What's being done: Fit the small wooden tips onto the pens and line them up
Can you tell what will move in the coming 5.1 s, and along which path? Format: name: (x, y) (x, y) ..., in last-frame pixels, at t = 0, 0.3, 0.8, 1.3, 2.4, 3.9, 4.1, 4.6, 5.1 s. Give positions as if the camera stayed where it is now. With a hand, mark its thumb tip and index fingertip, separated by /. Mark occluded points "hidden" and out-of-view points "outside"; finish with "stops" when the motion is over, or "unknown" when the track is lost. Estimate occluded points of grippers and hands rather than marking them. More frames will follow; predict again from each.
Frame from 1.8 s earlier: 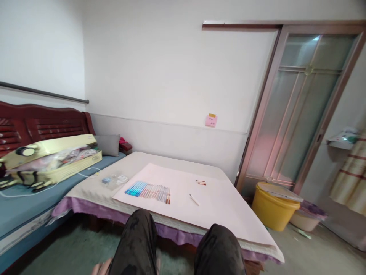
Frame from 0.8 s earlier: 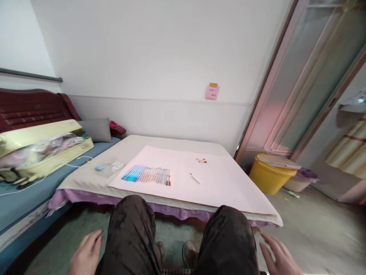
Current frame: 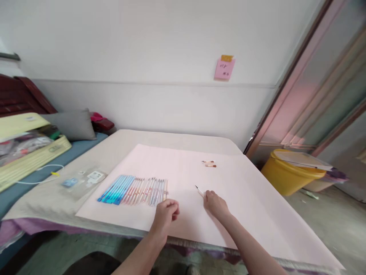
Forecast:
white pen refill: (200, 192) (200, 192) (200, 192) (200, 192) (182, 210) (183, 209) (181, 210) (183, 210) (184, 212)
beige pen tip section: (202, 196) (196, 196) (190, 197) (177, 205) (166, 191) (172, 193) stops
left hand: (178, 203)/(180, 205) (181, 207)/(182, 208) (182, 204)/(182, 207) (181, 202)/(180, 208) (164, 186)/(166, 191) (174, 192)/(174, 196) (175, 191)/(173, 194) (174, 189)/(171, 194) (174, 187)/(172, 192)
right hand: (208, 195)/(207, 197) (199, 196)/(200, 199) (194, 201)/(194, 201) (184, 213)/(182, 212) (189, 210)/(181, 208) (182, 204)/(185, 205) (180, 205)/(184, 206) (211, 169)/(210, 167) (207, 164)/(206, 164)

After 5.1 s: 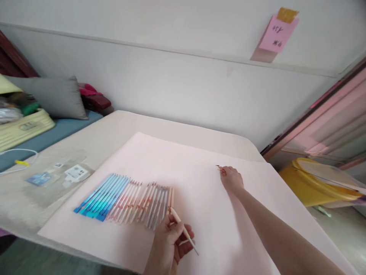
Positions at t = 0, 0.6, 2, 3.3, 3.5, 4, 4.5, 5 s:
white pen refill: (193, 245) (195, 251) (189, 260) hidden hidden hidden hidden hidden
beige pen tip section: (177, 217) (177, 217) (175, 240) (192, 241) (183, 242) (184, 240) (179, 240) (182, 239)
tan pen barrel with brown end: hidden hidden outside outside (205, 271) outside (199, 266) outside
left hand: (186, 219)/(180, 222) (187, 220)/(182, 221) (173, 228)/(170, 230) (204, 256)/(204, 254) (195, 247)/(197, 251) (196, 247)/(198, 249) (188, 240)/(188, 243) (190, 244)/(190, 242)
right hand: (224, 171)/(222, 170) (217, 170)/(214, 170) (205, 254)/(205, 259) (205, 252)/(205, 273) (198, 261)/(197, 272) (211, 241)/(209, 259) (202, 269)/(206, 270) (205, 262)/(209, 267)

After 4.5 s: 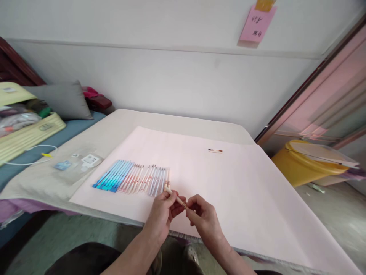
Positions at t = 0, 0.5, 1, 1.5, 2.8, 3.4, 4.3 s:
tan pen barrel with brown end: (184, 205) (192, 211) (181, 206) (182, 205) (183, 206) (183, 205) (190, 213)
left hand: (177, 191)/(178, 195) (178, 192)/(179, 193) (174, 190)/(173, 195) (175, 192)/(175, 188) (176, 192)/(171, 187) (175, 191)/(171, 185) (179, 194)/(178, 195)
right hand: (187, 209)/(190, 209) (189, 204)/(192, 207) (184, 206)/(187, 209) (184, 206)/(187, 209) (185, 205)/(188, 207) (185, 205)/(189, 207) (193, 197)/(191, 207)

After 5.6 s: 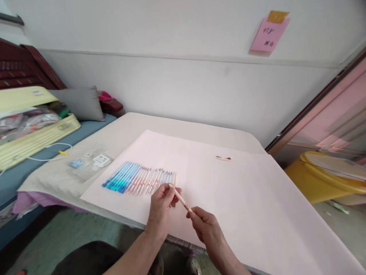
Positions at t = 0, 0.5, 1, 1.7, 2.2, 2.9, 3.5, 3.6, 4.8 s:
beige pen tip section: (177, 193) (179, 192) (177, 195) (181, 197) (181, 197) (178, 184) (177, 181) stops
tan pen barrel with brown end: (190, 211) (188, 211) (188, 211) (193, 218) (191, 225) (178, 203) (177, 195) stops
left hand: (174, 187)/(177, 189) (176, 187)/(178, 187) (170, 184)/(172, 184) (181, 191)/(183, 194) (172, 188)/(171, 187) (163, 183)/(160, 180) (167, 184)/(163, 183) (167, 184)/(163, 183) (175, 186)/(173, 185)
right hand: (190, 210)/(189, 220) (192, 212)/(191, 224) (188, 211)/(187, 220) (201, 203)/(190, 205) (188, 218)/(187, 220) (182, 212)/(177, 200) (180, 208)/(175, 199) (180, 208)/(175, 198) (223, 160)/(223, 162)

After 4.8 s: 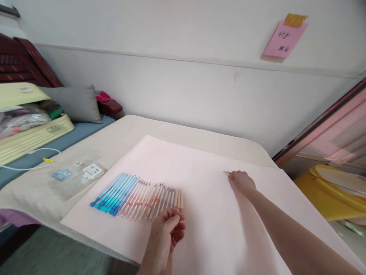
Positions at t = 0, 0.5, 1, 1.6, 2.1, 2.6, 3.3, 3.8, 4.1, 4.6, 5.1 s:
white pen refill: (227, 173) (222, 203) (210, 230) (213, 228) (213, 228) (213, 228) (213, 228) (209, 226) (201, 234) (199, 253) (198, 251)
beige pen tip section: (229, 175) (220, 205) (208, 232) (211, 232) (209, 229) (206, 235) (197, 243) (191, 239) (175, 222) (178, 224) (178, 224)
tan pen barrel with brown end: (232, 174) (226, 210) (216, 239) (199, 250) (196, 252) (197, 247) (195, 251) (184, 239) (167, 230) (170, 234) (170, 234)
left hand: (180, 214)/(178, 211) (185, 225)/(183, 222) (195, 251)/(193, 244) (202, 240)/(198, 245) (197, 240)/(195, 245) (198, 238)/(196, 240) (200, 239)/(198, 241) (190, 227)/(189, 228) (175, 214)/(176, 221) (177, 215)/(176, 223) (178, 214)/(178, 224)
right hand: (233, 175)/(232, 177) (224, 207)/(225, 211) (213, 231)/(218, 241) (201, 251)/(196, 248) (213, 231)/(210, 230) (209, 239)/(206, 242) (199, 249)/(193, 241) (218, 240)/(216, 242) (214, 248)/(212, 254) (214, 263)/(215, 273) (214, 262)/(215, 270)

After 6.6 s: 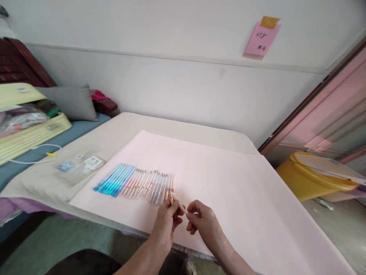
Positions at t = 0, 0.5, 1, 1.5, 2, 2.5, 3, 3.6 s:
white pen refill: (186, 214) (184, 213) (181, 208) (183, 208) (185, 209) (175, 196) (175, 197) hidden
beige pen tip section: (178, 204) (176, 200) (173, 194) (171, 194) (170, 193) (164, 188) (167, 189) (168, 192)
tan pen barrel with brown end: (172, 201) (169, 199) (170, 198) (170, 199) (176, 209) (189, 206) (185, 206) (184, 206)
left hand: (180, 199)/(181, 206) (176, 196)/(178, 201) (177, 195)/(177, 196) (176, 195)/(176, 195) (175, 195)/(176, 196) (164, 185)/(163, 187) (171, 190)/(172, 192) (173, 193)/(175, 192)
right hand: (187, 213)/(189, 213) (186, 215)/(188, 212) (184, 210)/(186, 217) (184, 210)/(184, 210) (182, 222)/(180, 217) (199, 216)/(195, 215) (195, 215)/(190, 213) (191, 213)/(187, 213)

